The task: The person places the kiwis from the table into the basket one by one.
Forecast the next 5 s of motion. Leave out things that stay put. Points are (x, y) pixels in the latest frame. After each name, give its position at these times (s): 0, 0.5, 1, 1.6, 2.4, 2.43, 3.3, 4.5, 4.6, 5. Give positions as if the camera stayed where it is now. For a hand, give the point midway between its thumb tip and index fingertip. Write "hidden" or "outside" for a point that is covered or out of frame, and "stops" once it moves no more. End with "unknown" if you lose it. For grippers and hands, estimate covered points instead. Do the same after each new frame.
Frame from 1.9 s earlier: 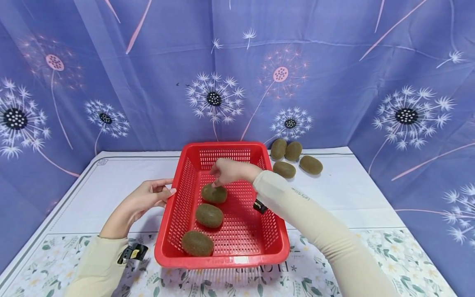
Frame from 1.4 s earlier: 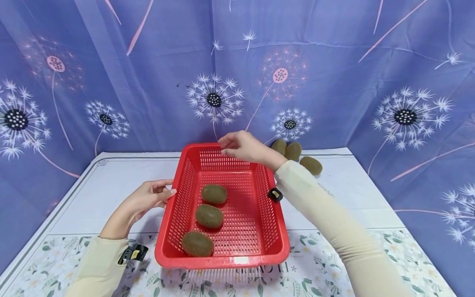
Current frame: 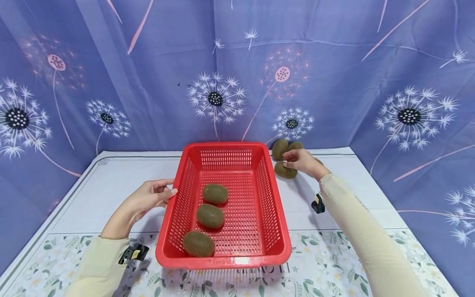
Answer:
brown kiwi: (285, 170) (285, 172) (285, 173) (286, 170) (287, 159) (287, 159) (261, 144) (218, 178) (218, 183) (219, 201)
right hand: (286, 160) (284, 167) (284, 170) (288, 167) (289, 156) (289, 155) (263, 142) (218, 176) (217, 181) (218, 198)

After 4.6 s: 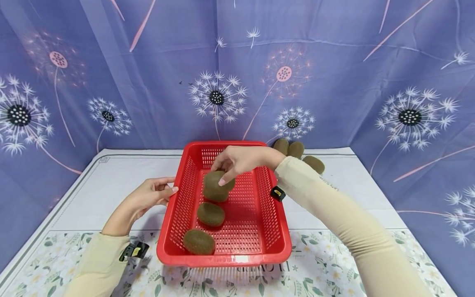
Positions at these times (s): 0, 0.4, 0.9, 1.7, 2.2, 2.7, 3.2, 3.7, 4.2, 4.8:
brown kiwi: (219, 181) (220, 199) (227, 216) (234, 232) stops
right hand: (218, 180) (220, 197) (225, 214) (231, 232) (232, 233) (226, 222) (221, 202) (227, 170) (254, 143) (292, 144)

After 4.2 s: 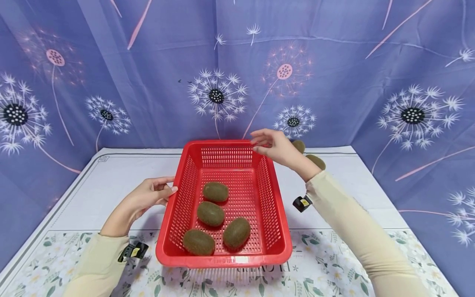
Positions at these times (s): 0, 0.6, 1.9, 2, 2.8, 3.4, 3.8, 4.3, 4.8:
brown kiwi: (315, 163) (315, 163) (314, 163) (315, 163) (316, 162) (312, 158) (307, 151) (299, 142) (283, 133)
right hand: (254, 142) (293, 143) (317, 158) (318, 160) (319, 160) (313, 155) (308, 150) (300, 139) (285, 131)

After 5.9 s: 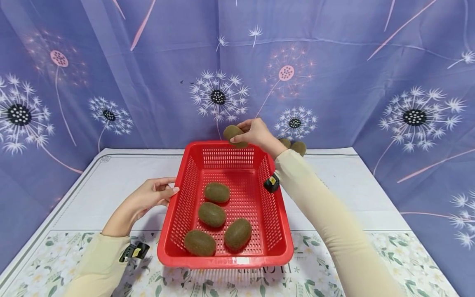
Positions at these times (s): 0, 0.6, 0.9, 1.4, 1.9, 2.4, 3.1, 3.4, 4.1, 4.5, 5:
brown kiwi: (236, 136) (220, 148) (214, 156) (216, 168) (215, 172) (214, 176) stops
right hand: (236, 134) (220, 147) (215, 156) (215, 167) (215, 171) (214, 170) (220, 150) (240, 134) (298, 132) (307, 143) (301, 150)

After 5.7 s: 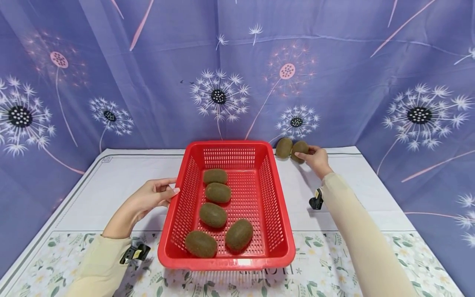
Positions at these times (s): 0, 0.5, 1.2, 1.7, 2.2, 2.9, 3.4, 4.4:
brown kiwi: (300, 152) (302, 151) (294, 141) (282, 131) (259, 127) (232, 143) (231, 159) (236, 173)
right hand: (304, 150) (305, 149) (300, 139) (287, 128) (265, 125) (236, 141) (236, 159) (235, 168)

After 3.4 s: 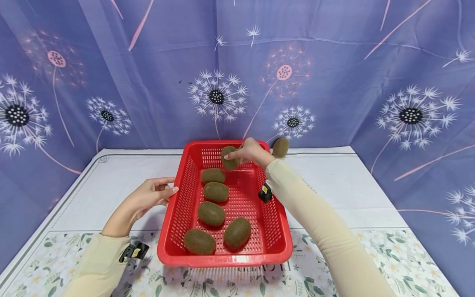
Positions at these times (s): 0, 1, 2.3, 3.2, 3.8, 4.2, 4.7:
brown kiwi: (230, 158) (234, 173) stops
right hand: (234, 158) (233, 167) (244, 141) (292, 134) (290, 145) (287, 147) (286, 147)

